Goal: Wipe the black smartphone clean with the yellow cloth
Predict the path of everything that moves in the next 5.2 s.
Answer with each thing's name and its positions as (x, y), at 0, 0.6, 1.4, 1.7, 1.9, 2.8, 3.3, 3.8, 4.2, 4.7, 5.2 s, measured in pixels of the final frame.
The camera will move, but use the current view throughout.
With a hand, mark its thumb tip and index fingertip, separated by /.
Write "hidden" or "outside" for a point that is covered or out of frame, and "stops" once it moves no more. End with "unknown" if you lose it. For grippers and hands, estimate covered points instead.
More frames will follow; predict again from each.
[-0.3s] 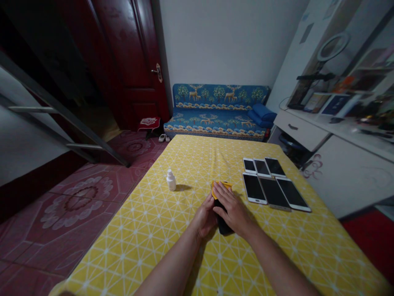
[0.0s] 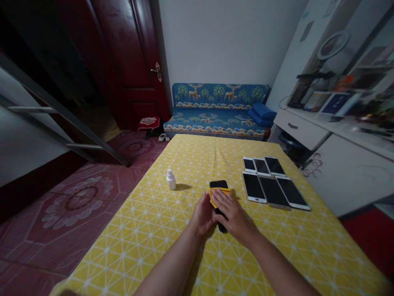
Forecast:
black smartphone: (221, 206) (219, 200) (221, 205) (223, 207) (223, 208) (225, 209) (221, 204) (219, 203) (218, 201) (214, 199) (215, 199)
yellow cloth: (219, 195) (218, 217) (226, 207) (226, 192) (222, 192) (224, 189) (226, 195) (228, 208) (229, 210) (234, 218) (232, 218)
left hand: (208, 190)/(221, 191) (203, 188)/(213, 187) (213, 195)/(216, 186) (214, 196)/(218, 188) (216, 196)/(218, 187) (217, 198)/(219, 187) (213, 195)/(214, 185) unknown
right hand: (215, 214)/(210, 195) (220, 240)/(209, 222) (224, 223)/(217, 206) (221, 204)/(216, 189) (216, 207)/(211, 191) (229, 192)/(218, 182) (235, 203)/(223, 193) (239, 219)/(226, 206) (237, 219)/(226, 206) (240, 214)/(236, 204) (237, 213)/(234, 205)

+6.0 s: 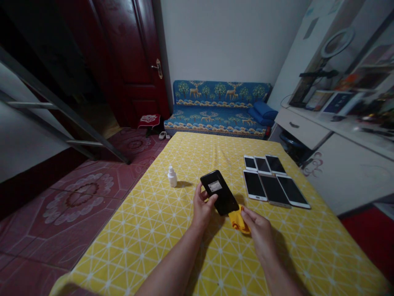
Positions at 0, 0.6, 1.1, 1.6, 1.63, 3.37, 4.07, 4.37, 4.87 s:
black smartphone: (219, 193) (224, 200) (231, 213) (215, 194) (215, 193) hidden (269, 227) (268, 226) (264, 222)
yellow cloth: (239, 220) (235, 205) (240, 190) (225, 201) (224, 200) (231, 203) stops
left hand: (219, 194)/(204, 180) (221, 198)/(217, 186) (227, 208)/(229, 192) (213, 194)/(211, 185) (212, 193)/(210, 184) (228, 201)/(226, 192) stops
right hand: (241, 210)/(238, 205) (243, 214)/(234, 202) (245, 196)/(239, 187) (226, 202)/(221, 199) (226, 202)/(221, 199) unknown

